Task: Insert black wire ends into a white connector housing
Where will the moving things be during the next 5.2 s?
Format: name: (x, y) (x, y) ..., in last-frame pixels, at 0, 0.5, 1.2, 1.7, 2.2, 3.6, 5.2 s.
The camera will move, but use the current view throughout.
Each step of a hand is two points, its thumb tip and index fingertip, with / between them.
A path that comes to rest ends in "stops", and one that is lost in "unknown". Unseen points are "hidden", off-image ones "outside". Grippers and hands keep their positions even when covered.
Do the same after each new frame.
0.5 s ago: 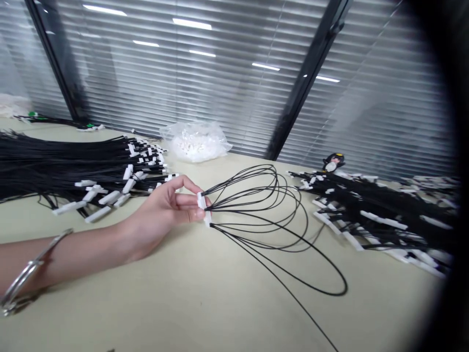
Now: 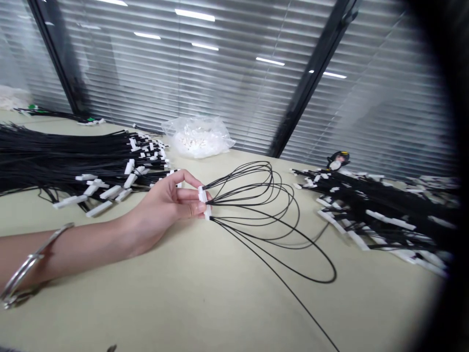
white connector housing with looped black wires: (203, 197) (205, 199) (205, 198) (200, 193) (206, 200) (211, 210) (209, 204)
left hand: (211, 206)/(201, 192) (213, 209)/(202, 194) (213, 207)/(201, 190) (207, 201)/(195, 187) (213, 211)/(200, 195) (219, 220)/(206, 203) (217, 215)/(199, 199)

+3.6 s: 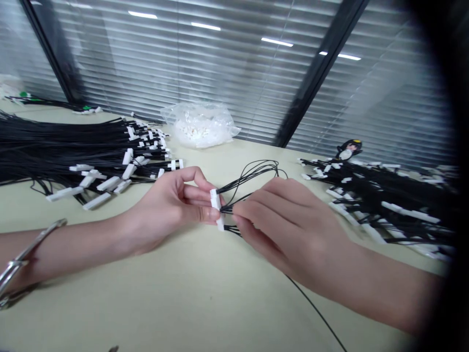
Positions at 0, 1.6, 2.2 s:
left hand: (225, 213)/(210, 195) (223, 208)/(203, 191) (225, 206)/(203, 190)

